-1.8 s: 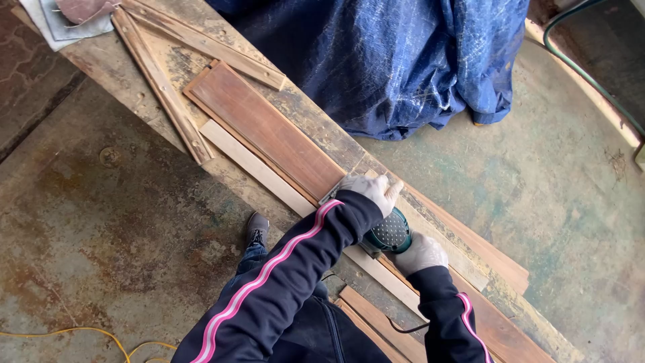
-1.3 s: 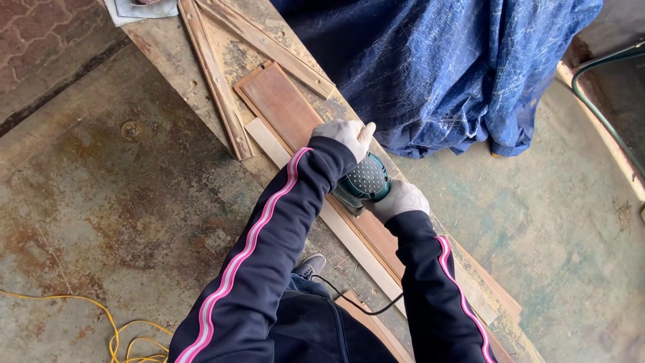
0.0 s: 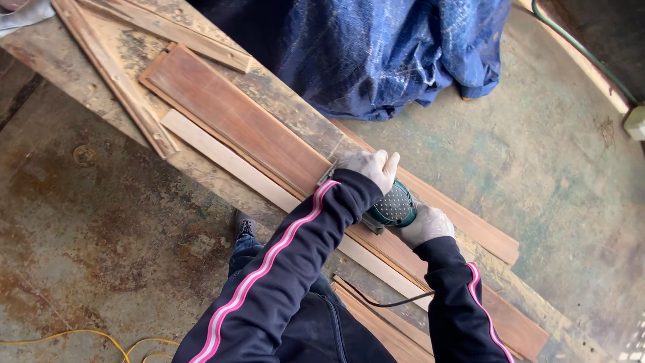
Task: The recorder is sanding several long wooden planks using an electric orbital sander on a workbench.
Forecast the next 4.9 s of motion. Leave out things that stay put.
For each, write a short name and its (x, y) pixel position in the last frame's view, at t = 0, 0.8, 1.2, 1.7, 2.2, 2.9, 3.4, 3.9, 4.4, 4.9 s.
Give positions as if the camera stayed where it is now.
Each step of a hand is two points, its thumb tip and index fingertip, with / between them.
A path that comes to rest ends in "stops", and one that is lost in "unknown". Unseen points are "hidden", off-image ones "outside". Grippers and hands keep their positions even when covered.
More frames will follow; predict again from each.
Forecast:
teal electric orbital sander: (386, 205) (464, 273) (462, 270) (443, 264) (424, 249) (397, 223) (371, 207) (342, 186) (298, 148) (254, 108)
left hand: (397, 154)/(382, 165) (487, 241)/(469, 245) (485, 237)/(468, 237) (462, 231)/(445, 234) (440, 213)/(424, 217) (405, 181)/(391, 187) (375, 157)/(363, 167) (342, 133)/(334, 146) (294, 89)/(290, 109) (250, 45)/(251, 66)
right hand: (386, 224)/(407, 220) (467, 297)/(479, 289) (465, 293)/(478, 286) (446, 286)/(459, 280) (427, 270)/(443, 267) (400, 246)/(414, 238) (376, 229)/(395, 221) (348, 208)/(370, 205) (308, 173)/(330, 167) (258, 131)/(283, 126)

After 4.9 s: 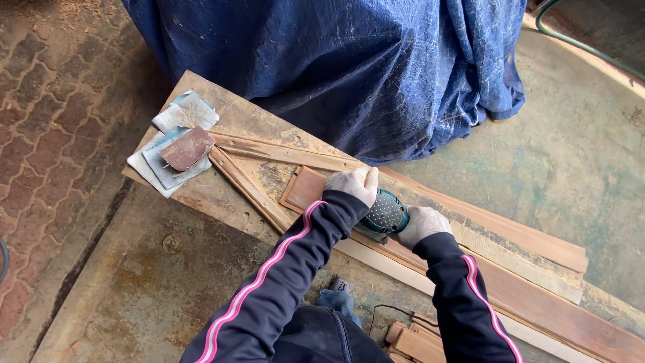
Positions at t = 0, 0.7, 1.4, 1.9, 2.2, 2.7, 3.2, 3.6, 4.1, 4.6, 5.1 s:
teal electric orbital sander: (378, 213) (330, 181) (345, 190) (400, 218) (439, 236) (485, 269) (477, 282) (444, 270) (405, 249) (364, 227) (332, 207)
left hand: (375, 168)/(367, 178) (324, 134)/(320, 149) (339, 144)/(334, 157) (400, 174)/(390, 184) (442, 196)/(429, 203) (494, 231)/(477, 237) (487, 246)/(473, 250) (449, 231)/(435, 238) (406, 207)/(396, 216) (359, 182)/(352, 191) (323, 161)/(319, 172)
right hand: (385, 232)/(398, 219) (339, 202)/(351, 190) (353, 211)/(366, 200) (410, 241)/(416, 226) (446, 257)/(456, 246) (487, 286)/(497, 277) (480, 302)/(490, 292) (447, 291)/(457, 274) (413, 265)/(425, 254) (376, 243)/(384, 231) (343, 225)/(354, 213)

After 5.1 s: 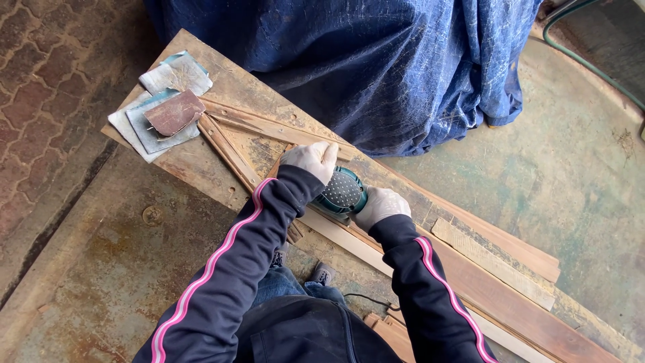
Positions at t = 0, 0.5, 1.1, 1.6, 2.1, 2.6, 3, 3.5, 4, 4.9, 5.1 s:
teal electric orbital sander: (337, 192) (308, 177) (361, 214) (415, 253) (441, 273) (403, 249) (359, 220) (304, 180) (318, 179) (421, 237) (434, 247)
left hand: (334, 143)/(327, 154) (304, 127)/(302, 138) (364, 167)/(354, 176) (425, 212)/(410, 220) (455, 237)/(439, 241) (411, 207)/(398, 215) (361, 174)/(352, 182) (302, 130)/(296, 143) (317, 128)/(309, 144) (431, 195)/(417, 203) (444, 207)/(429, 213)
right hand: (347, 210)/(358, 200) (325, 196)/(331, 186) (370, 233)/(386, 225) (419, 272)/(430, 263) (445, 293)/(454, 283) (411, 267)/(419, 255) (370, 236)/(383, 228) (319, 198)/(333, 191) (329, 201)/(348, 190) (422, 257)/(438, 254) (433, 266)/(451, 264)

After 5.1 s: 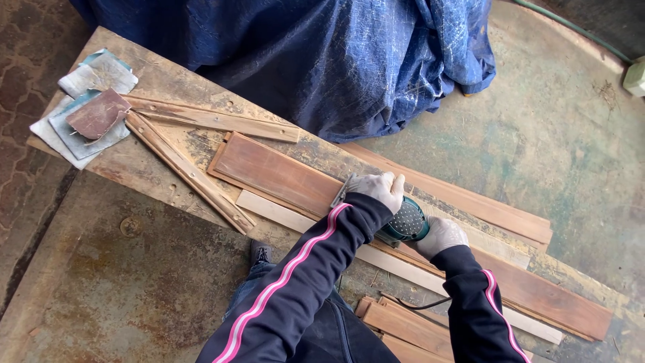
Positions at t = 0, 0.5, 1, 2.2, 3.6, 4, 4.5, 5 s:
teal electric orbital sander: (399, 219) (412, 227) (372, 221) (237, 146) (246, 146) (239, 158) (396, 217) (487, 261)
left hand: (402, 175)/(389, 184) (416, 186)/(404, 195) (371, 177)/(361, 188) (220, 92)/(222, 113) (231, 92)/(233, 111) (237, 111)/(243, 123) (395, 171)/(384, 180) (498, 225)/(482, 231)
right hand: (402, 238)/(421, 234) (416, 247)/(431, 241) (380, 240)/(393, 231) (253, 169)/(270, 157) (261, 170)/(280, 159) (277, 180)/(281, 176) (409, 238)/(415, 227) (492, 277)/(503, 265)

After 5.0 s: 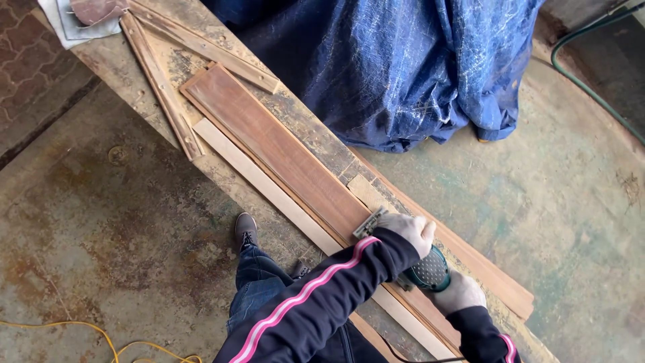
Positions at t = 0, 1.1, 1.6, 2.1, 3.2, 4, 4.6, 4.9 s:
teal electric orbital sander: (417, 262) (274, 156) (220, 105) (207, 101) (339, 217) (317, 199) (252, 139) (223, 106)
left hand: (433, 222)/(419, 229) (263, 94)/(262, 113) (203, 38)/(202, 54) (190, 36)/(188, 52) (337, 167)/(330, 172) (316, 146)/(310, 154) (238, 79)/(239, 89) (207, 43)/(207, 59)
right hand: (419, 283)/(436, 277) (271, 178)/(296, 168) (217, 129)/(246, 115) (204, 126)/(231, 112) (338, 239)/(362, 232) (315, 221)/(339, 212) (254, 164)/(278, 150) (224, 131)/(253, 119)

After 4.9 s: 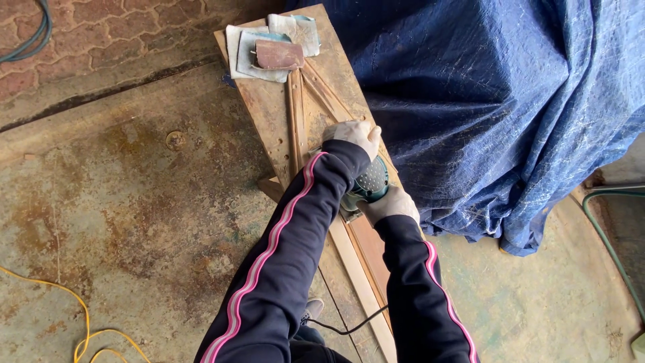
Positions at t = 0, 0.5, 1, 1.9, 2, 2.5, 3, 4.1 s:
teal electric orbital sander: (363, 179) (356, 151) (362, 144) (364, 148) (363, 152) (380, 213) (389, 245) (354, 155)
left hand: (379, 126)/(366, 133) (370, 96)/(356, 107) (376, 86)/(364, 100) (378, 94)/(367, 108) (378, 97)/(368, 109) (393, 158)/(384, 170) (405, 194)/(394, 205) (363, 100)/(355, 111)
right hand: (358, 204)/(382, 201) (352, 177)/(375, 175) (359, 169)/(380, 168) (360, 173)/(381, 171) (359, 176)/(380, 174) (374, 237)/(394, 236) (382, 270)/(400, 269) (350, 181)/(369, 178)

